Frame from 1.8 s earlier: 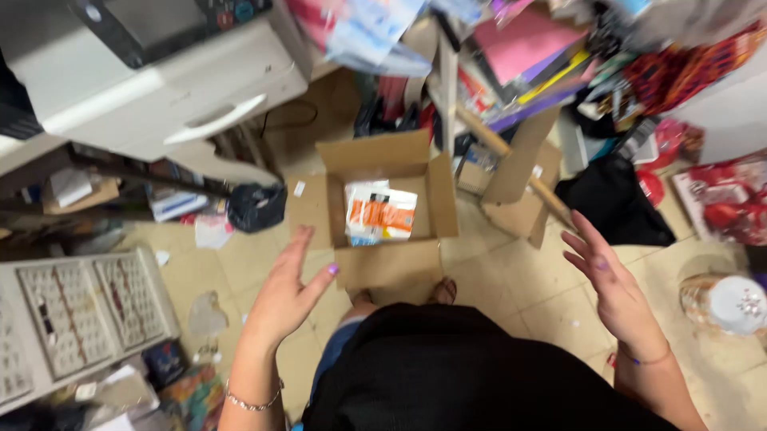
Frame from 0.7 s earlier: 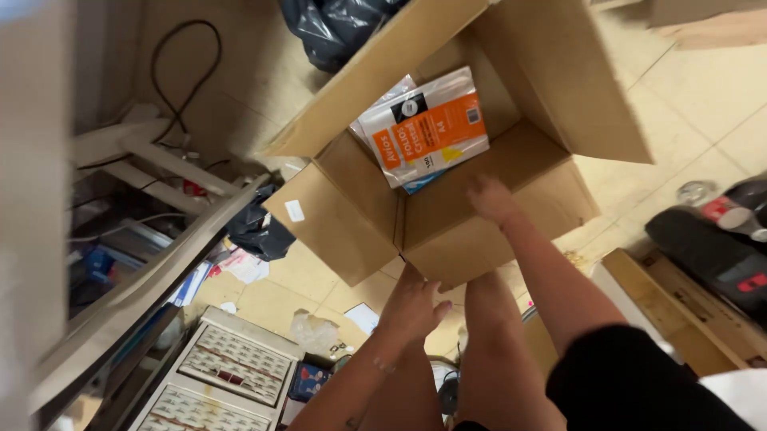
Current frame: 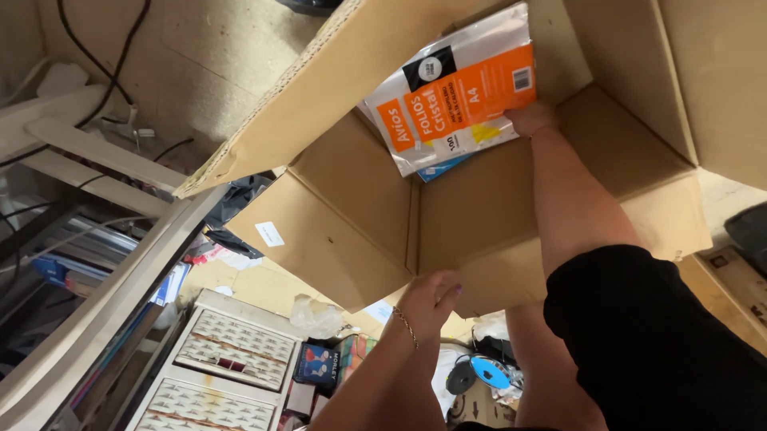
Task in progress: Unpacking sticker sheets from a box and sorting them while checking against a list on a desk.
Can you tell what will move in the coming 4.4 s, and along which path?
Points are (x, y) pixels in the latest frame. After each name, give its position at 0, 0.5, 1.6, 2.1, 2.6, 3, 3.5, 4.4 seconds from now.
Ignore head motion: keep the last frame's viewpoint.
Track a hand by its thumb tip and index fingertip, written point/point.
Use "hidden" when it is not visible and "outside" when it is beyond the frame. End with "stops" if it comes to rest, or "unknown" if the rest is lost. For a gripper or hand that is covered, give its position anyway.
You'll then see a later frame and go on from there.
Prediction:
orange and white pack of A4 sheet protectors: (455, 96) (454, 94) outside hidden hidden hidden outside hidden
left hand: (462, 291)/(456, 275) (470, 287)/(467, 273) outside unknown
right hand: (501, 111)/(520, 113) (492, 116)/(503, 121) outside outside outside outside outside unknown

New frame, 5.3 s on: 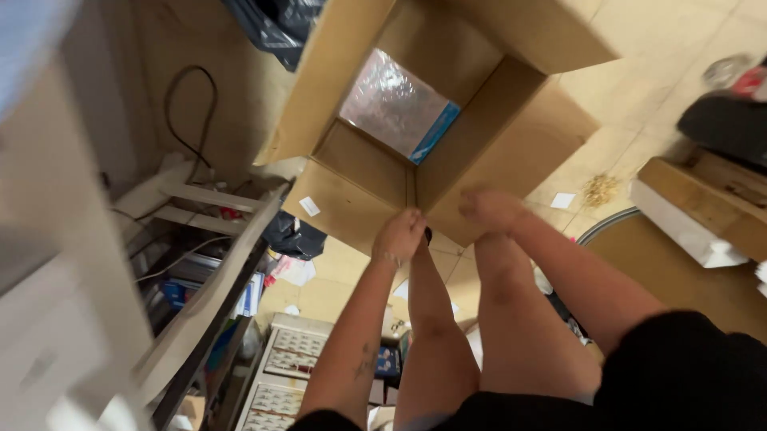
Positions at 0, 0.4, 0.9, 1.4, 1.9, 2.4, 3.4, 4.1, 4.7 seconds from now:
stack of packaged sticker sheets: (398, 108) (398, 108) (385, 109) (382, 108) (387, 115) (418, 149) (480, 182) (474, 192) (472, 361)
open cardboard box: (422, 110) (422, 110) (422, 110) (422, 110) (422, 110) (410, 113) (452, 135) (443, 78) (443, 78)
left hand: (428, 215)/(420, 214) (382, 142)/(372, 139) (393, 139)/(385, 140) (392, 142)/(379, 138) (398, 140)/(384, 137) (342, 154)/(302, 122) (346, 183)/(345, 174) (426, 215)/(420, 187) (436, 355)/(427, 319)
right hand: (461, 210)/(469, 204) (443, 120)/(440, 112) (418, 110)/(429, 97) (411, 134)/(415, 129) (410, 115)/(415, 111) (430, 180)/(441, 176) (481, 201)/(491, 204) (460, 206)/(469, 204) outside/(458, 424)

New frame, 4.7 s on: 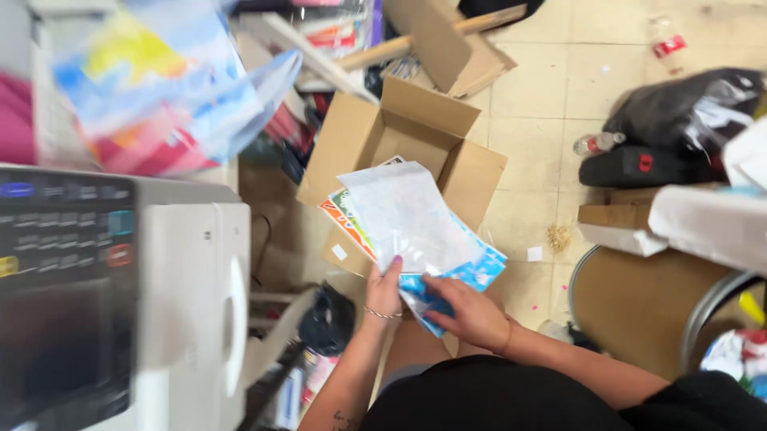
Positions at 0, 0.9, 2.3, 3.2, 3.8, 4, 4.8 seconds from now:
stack of packaged sticker sheets: (413, 230) outside outside stops
left hand: (405, 256)/(400, 247) outside outside unknown
right hand: (427, 314)/(421, 277) outside outside outside outside outside outside

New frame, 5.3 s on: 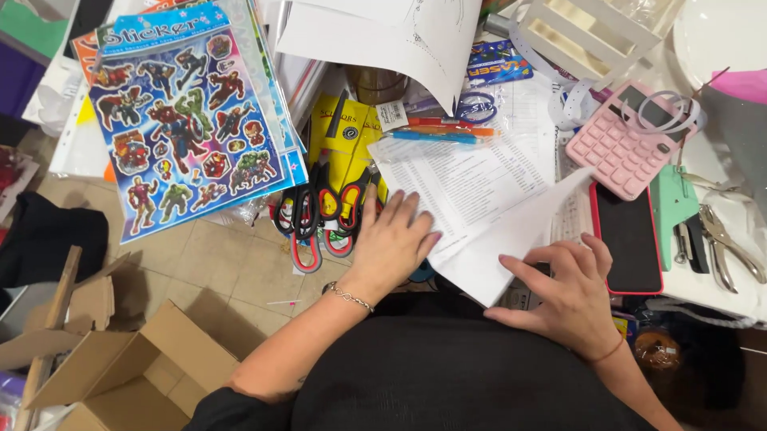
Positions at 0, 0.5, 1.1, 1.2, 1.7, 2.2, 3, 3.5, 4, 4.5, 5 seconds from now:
left hand: (441, 232)/(427, 214) (456, 256)/(428, 206) (450, 254)/(443, 218) (448, 254)/(441, 218) (439, 235)/(438, 218) (434, 227)/(435, 208) (436, 230)/(435, 211) stops
right hand: (491, 303)/(506, 261) (500, 289)/(493, 277) (485, 317)/(490, 307) (490, 308)/(485, 297) (485, 287)/(481, 240) stops

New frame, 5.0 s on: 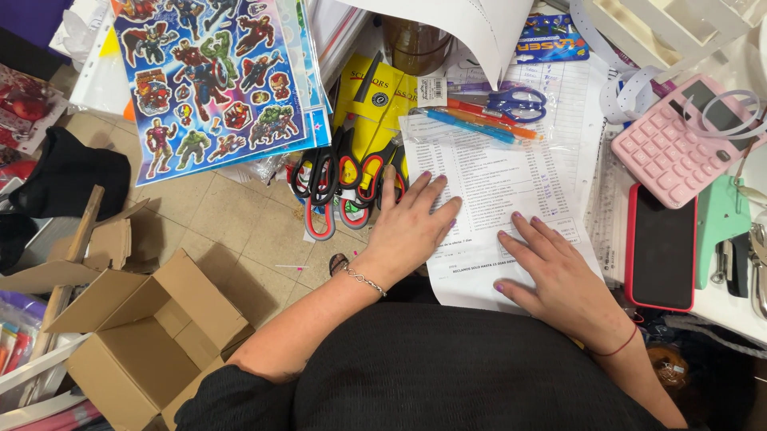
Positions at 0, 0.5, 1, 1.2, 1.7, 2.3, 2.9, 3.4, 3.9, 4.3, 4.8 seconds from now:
clear packet of blue and orange pens: (482, 122) (482, 122) (485, 104) (484, 104) (481, 113) stops
left hand: (456, 218)/(458, 201) (447, 197)/(454, 185) (447, 121)/(464, 108) (447, 124)/(462, 115) (444, 152)/(450, 137) (428, 165)/(443, 159) (444, 187)/(451, 177) (442, 192)/(452, 176) stops

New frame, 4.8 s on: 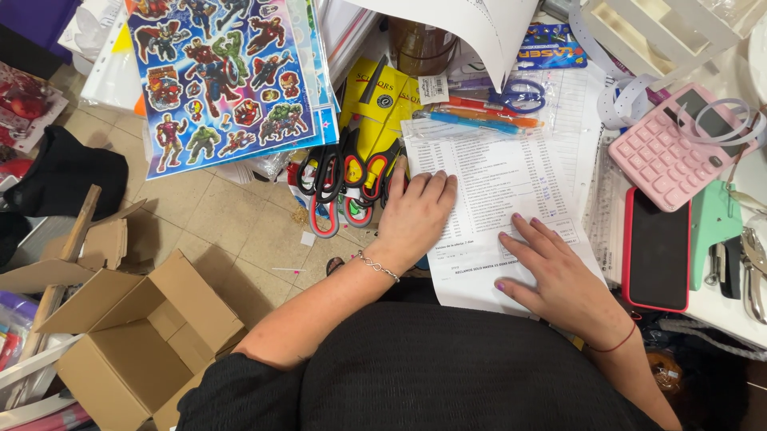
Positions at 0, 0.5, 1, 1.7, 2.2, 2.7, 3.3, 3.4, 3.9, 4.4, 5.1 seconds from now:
left hand: (445, 194)/(453, 177) (445, 194)/(455, 178) (448, 221)/(462, 214) (449, 232)/(465, 227) (450, 221)/(461, 208) (450, 218)/(461, 204) (452, 215)/(462, 198) (453, 215)/(462, 198) (451, 228)/(458, 211) (444, 237)/(454, 226) (253, 161)/(230, 135)
right hand: (499, 285)/(497, 236) (498, 284)/(497, 235) (500, 285)/(497, 234) (497, 284)/(497, 234) (499, 285)/(497, 234) (500, 285)/(498, 234) (498, 284)/(496, 234) (498, 284)/(496, 234) (499, 285)/(497, 235) (496, 268)/(508, 216) (482, 250)/(494, 199)

